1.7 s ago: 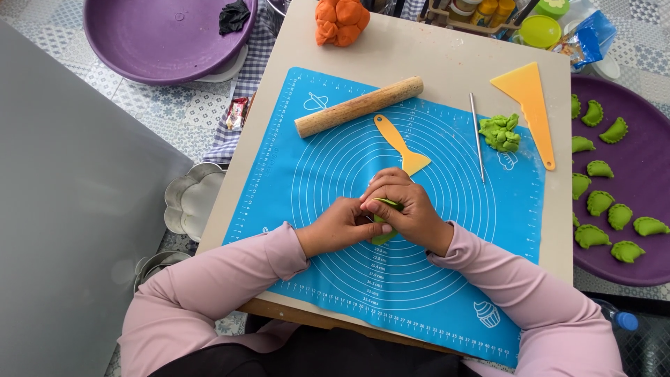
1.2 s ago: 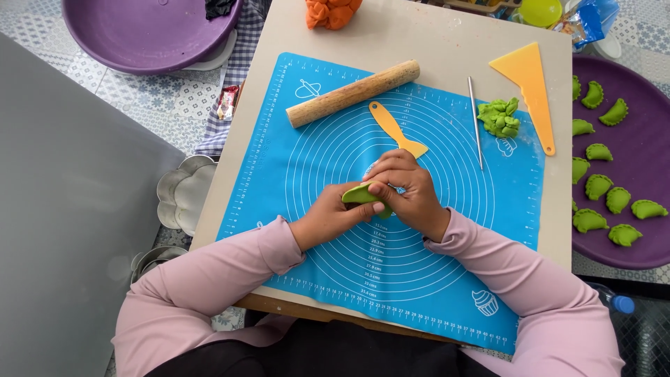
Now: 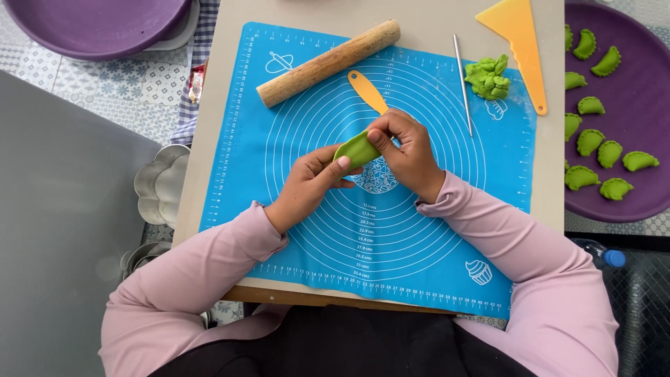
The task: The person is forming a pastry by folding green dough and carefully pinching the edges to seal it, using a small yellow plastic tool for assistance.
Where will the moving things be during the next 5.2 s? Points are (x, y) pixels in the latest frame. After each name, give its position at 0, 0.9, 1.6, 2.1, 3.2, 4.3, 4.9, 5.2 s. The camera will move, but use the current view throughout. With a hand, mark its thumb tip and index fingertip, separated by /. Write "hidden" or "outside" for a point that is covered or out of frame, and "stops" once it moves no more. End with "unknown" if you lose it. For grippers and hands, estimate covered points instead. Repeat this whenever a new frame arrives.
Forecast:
green dough dumpling: (358, 150) (343, 154) (340, 147) (368, 195) (366, 196) (365, 191) (364, 193) (361, 186)
left hand: (349, 160)/(358, 145) (340, 154)/(339, 132) (352, 158)/(348, 140) (377, 205)/(379, 192) (372, 198)/(376, 192) (373, 197)/(375, 190) (371, 193)/(374, 185) (368, 187)/(370, 176)
right hand: (369, 127)/(364, 131) (351, 155)/(347, 150) (354, 147)/(348, 147) (345, 171)/(341, 170) (352, 157)/(353, 167) (353, 160)/(347, 155) (355, 154)/(352, 162) (351, 151)/(358, 152)

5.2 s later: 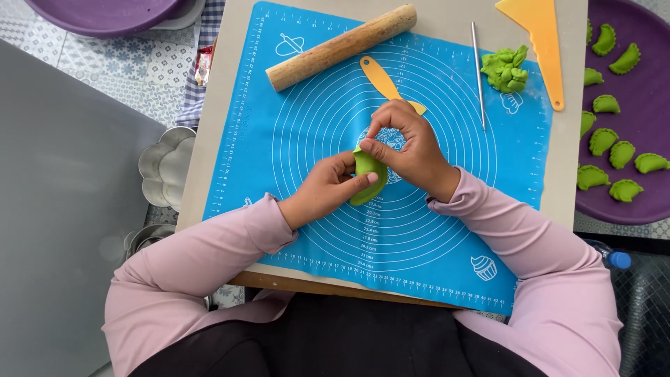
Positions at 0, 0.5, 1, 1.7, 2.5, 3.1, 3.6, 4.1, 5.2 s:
right hand: (361, 138)/(369, 140) (353, 155)/(351, 148) (358, 166)/(353, 160) (364, 156)/(365, 158) (362, 149)/(362, 137) (362, 149)/(360, 148) (362, 145)/(360, 149) (363, 145)/(358, 140) (359, 147)/(355, 146)

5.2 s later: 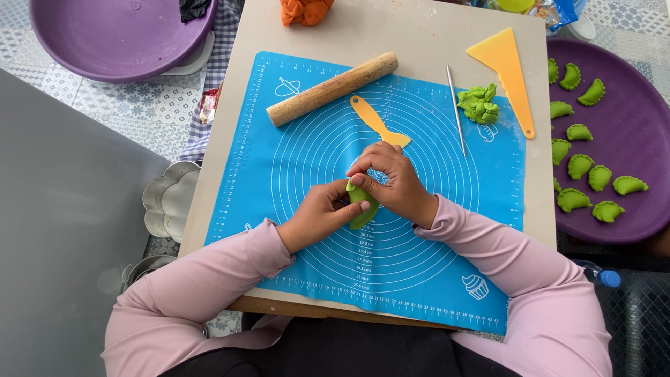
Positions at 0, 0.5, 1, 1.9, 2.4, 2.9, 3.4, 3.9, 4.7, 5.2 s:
left hand: (368, 204)/(367, 198) (368, 206)/(365, 200) (366, 199)/(368, 192) (363, 196)/(367, 190) (366, 195)/(369, 179) (365, 193)/(368, 177) (363, 191)/(365, 186) (365, 193)/(368, 188) (366, 195)/(369, 188) (363, 190)/(368, 186)
right hand: (350, 175)/(347, 175) (348, 177)/(348, 184) (355, 170)/(346, 162) (349, 173)/(351, 172) (356, 171)/(363, 176) (355, 170)/(353, 172) (357, 169)/(353, 168) (349, 169)/(355, 172) (353, 167)/(355, 171) (354, 165)/(354, 166)

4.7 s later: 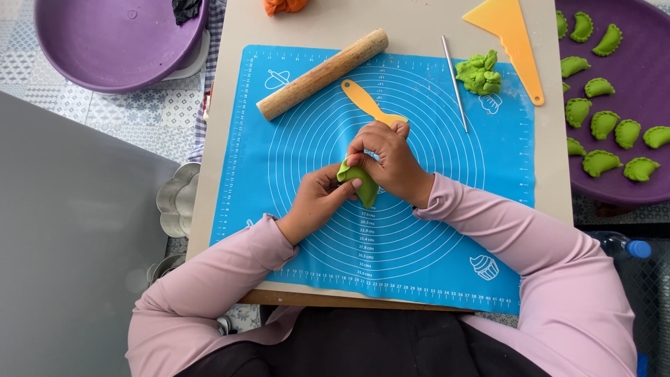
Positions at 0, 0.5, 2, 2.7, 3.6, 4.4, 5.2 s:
green dough dumpling: (360, 182) (358, 180) (357, 174) (354, 172) stops
left hand: (360, 181)/(364, 174) (357, 177)/(362, 172) (357, 174)/(362, 163) (356, 176)/(360, 167) (354, 178)/(352, 157) stops

